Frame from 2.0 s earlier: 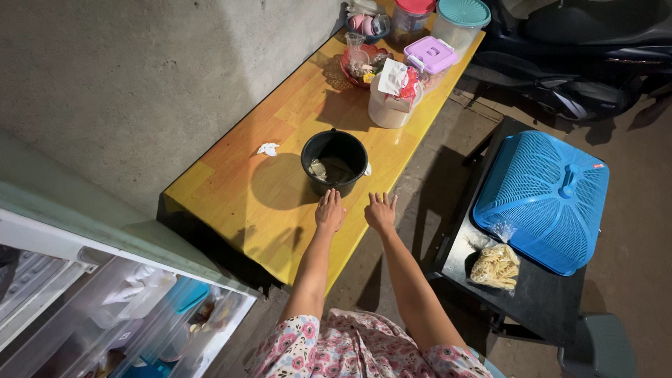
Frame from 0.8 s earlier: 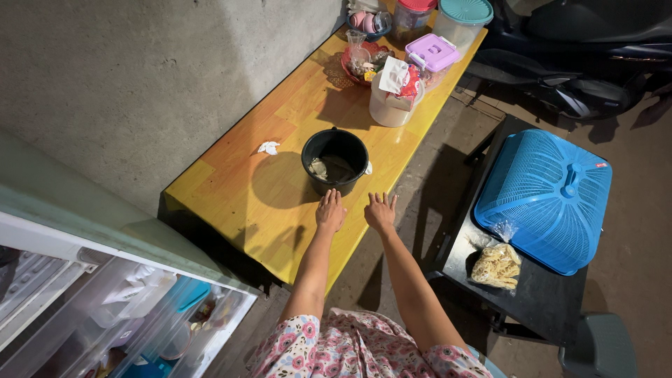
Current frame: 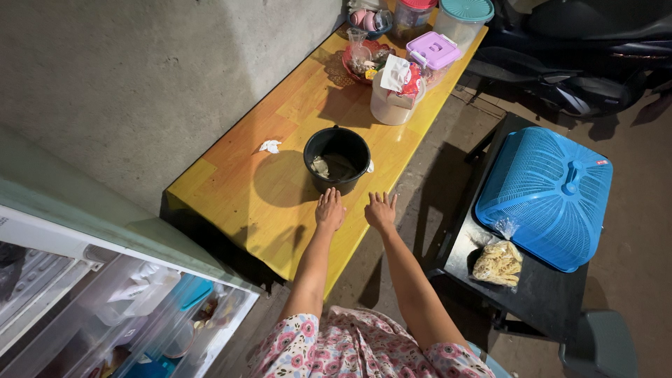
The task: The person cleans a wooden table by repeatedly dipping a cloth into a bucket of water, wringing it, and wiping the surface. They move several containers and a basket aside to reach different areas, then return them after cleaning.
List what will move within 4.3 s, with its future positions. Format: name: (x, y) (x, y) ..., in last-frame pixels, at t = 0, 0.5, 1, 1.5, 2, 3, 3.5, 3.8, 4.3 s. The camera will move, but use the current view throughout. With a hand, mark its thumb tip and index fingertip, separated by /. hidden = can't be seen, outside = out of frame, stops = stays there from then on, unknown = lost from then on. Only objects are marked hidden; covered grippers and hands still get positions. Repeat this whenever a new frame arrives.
beige cleaning cloth: (320, 167) (320, 167) (320, 167) (320, 167) (327, 164) (350, 153) (355, 139) stops
left hand: (345, 208)/(336, 189) (346, 207)/(338, 188) (346, 203)/(339, 187) (344, 190)/(339, 179) (341, 178)/(335, 173) (338, 146)/(354, 159) (363, 155)/(362, 151) (363, 155)/(364, 152) (365, 162)/(355, 160)
right hand: (367, 204)/(372, 190) (365, 204)/(370, 189) (363, 197)/(367, 189) (352, 178)/(355, 174) (344, 193)/(344, 183) (351, 172)/(348, 160) (360, 138)/(357, 141) (357, 131)/(351, 137) (347, 143)/(353, 139)

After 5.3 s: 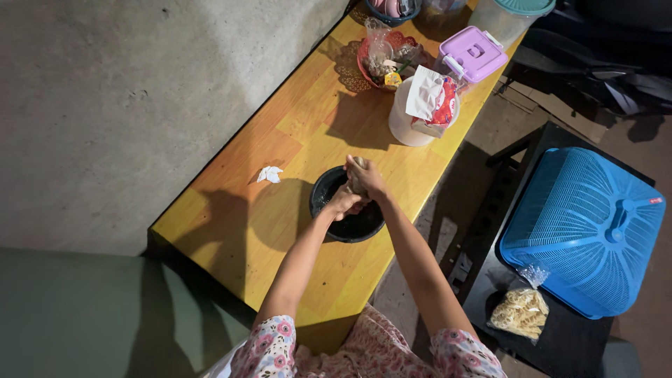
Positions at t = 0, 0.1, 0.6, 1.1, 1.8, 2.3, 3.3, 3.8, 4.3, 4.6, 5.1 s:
beige cleaning cloth: (357, 181) (356, 179) (349, 180) (351, 182) (338, 193) (332, 188) (345, 220) (319, 311) (313, 300) (347, 289) (319, 310)
black plastic bucket: (349, 204) (349, 204) (349, 204) (349, 204) (349, 204) (343, 192) (393, 240) stops
left hand: (369, 198)/(363, 190) (366, 196)/(361, 192) (359, 190)/(353, 189) (359, 197)/(352, 198) (337, 208)/(329, 200) (341, 202)/(329, 190) (311, 220)/(301, 218) (288, 280)/(285, 280) (307, 325)/(301, 304) (345, 317)/(349, 303) (320, 314)/(318, 300)
right hand: (349, 157)/(348, 171) (347, 154)/(348, 169) (347, 156)/(345, 171) (352, 160)/(349, 174) (366, 175)/(360, 184) (371, 204)/(366, 197) (354, 198)/(350, 205) (331, 278)/(338, 272) (308, 326)/(301, 304) (351, 303)/(354, 290) (326, 339)/(321, 321)

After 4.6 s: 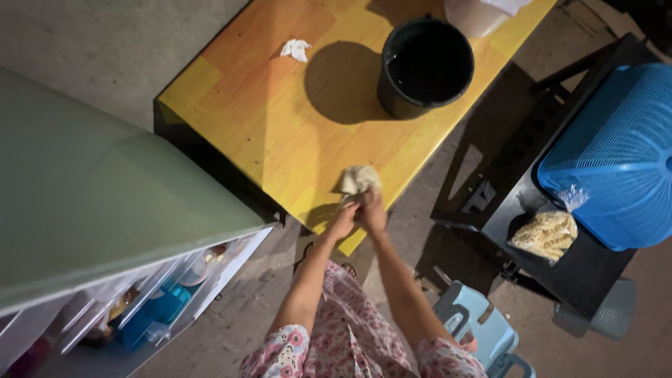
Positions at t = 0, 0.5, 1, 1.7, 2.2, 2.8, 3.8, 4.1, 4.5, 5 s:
beige cleaning cloth: (359, 184) (329, 200) (312, 195) (318, 200) (326, 181) (320, 136) (285, 140) (321, 74) (281, 108) (325, 41)
left hand: (353, 210)/(360, 198) (329, 203)/(329, 189) (326, 201)/(324, 189) (309, 199)/(304, 188) (295, 182)/(290, 172) (267, 171)/(260, 160) (277, 128)/(264, 119) (300, 83)/(292, 66) (267, 107)/(250, 92) (308, 39)/(307, 34)
right hand: (361, 199)/(366, 187) (332, 228)/(329, 211) (322, 214)/(322, 193) (307, 222)/(301, 196) (337, 178)/(318, 172) (313, 158)/(309, 142) (287, 149)/(275, 130) (317, 91)/(315, 84) (289, 136)/(283, 130) (312, 55)/(308, 38)

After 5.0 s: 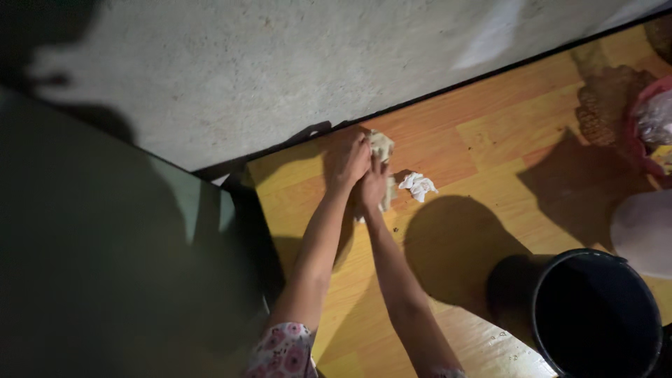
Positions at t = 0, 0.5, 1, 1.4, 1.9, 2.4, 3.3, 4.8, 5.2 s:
beige cleaning cloth: (379, 163) (312, 191) (415, 158) (334, 153) (408, 169) (359, 212) (379, 346) outside outside
left hand: (362, 156)/(363, 149) (314, 165)/(304, 157) (368, 134)/(371, 124) (355, 138)/(357, 114) (332, 149)/(334, 136) (300, 190)/(302, 179) (346, 329)/(363, 320) outside outside
right hand: (359, 169)/(363, 152) (298, 204)/(301, 183) (394, 166)/(409, 148) (322, 156)/(332, 136) (391, 177)/(404, 163) (349, 222)/(362, 207) (353, 335)/(367, 327) outside outside

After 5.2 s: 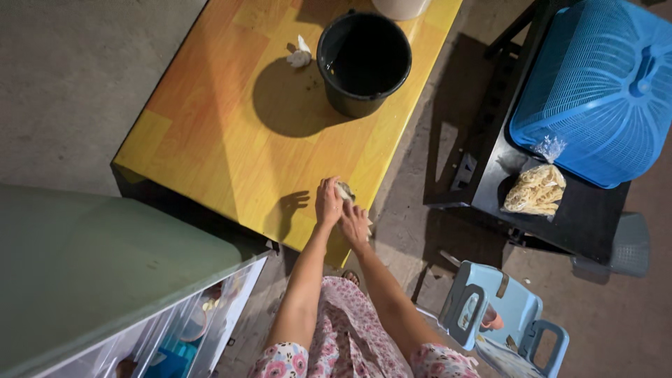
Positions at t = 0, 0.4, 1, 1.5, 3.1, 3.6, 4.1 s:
beige cleaning cloth: (348, 201) (372, 152) (400, 145) (377, 126) (426, 152) (385, 141) (350, 148)
black plastic bucket: (363, 63) (363, 63) (379, 50) (378, 36) (389, 10) stops
left hand: (335, 185)/(337, 176) (333, 153)/(335, 148) (352, 102)/(337, 103) (362, 94)/(336, 91) (355, 136)/(355, 131) (369, 133)/(372, 134) (336, 135)/(336, 134)
right hand: (337, 214)/(338, 201) (364, 163)/(374, 150) (397, 142)/(411, 129) (385, 114)/(392, 101) (413, 158)/(422, 145) (405, 140)/(397, 133) (354, 161)/(358, 138)

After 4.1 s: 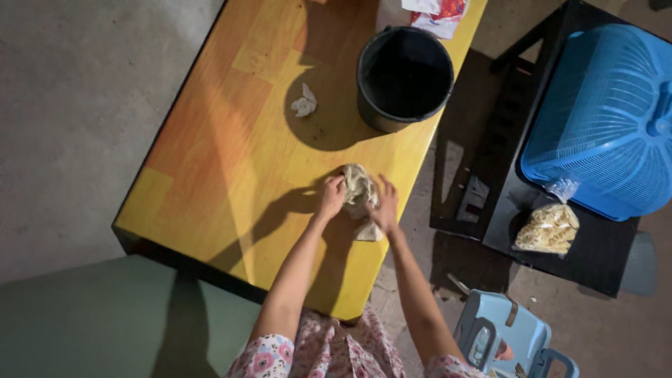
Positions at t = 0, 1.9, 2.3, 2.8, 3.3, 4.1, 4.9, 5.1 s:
beige cleaning cloth: (359, 193) (414, 204) (374, 164) (357, 181) (345, 245) (357, 220) (309, 229) (299, 205)
left hand: (343, 180)/(343, 178) (338, 198)/(336, 188) (335, 197)/(333, 188) (337, 205)/(335, 196) (337, 205)/(337, 198) (328, 211)/(328, 205) (281, 236)/(278, 228) (269, 246)/(265, 239)
right hand: (364, 207)/(367, 184) (410, 200)/(419, 206) (373, 186)/(376, 167) (360, 205)/(359, 196) (348, 251)/(343, 244) (351, 226)/(354, 215) (301, 230)/(298, 219) (294, 219)/(291, 202)

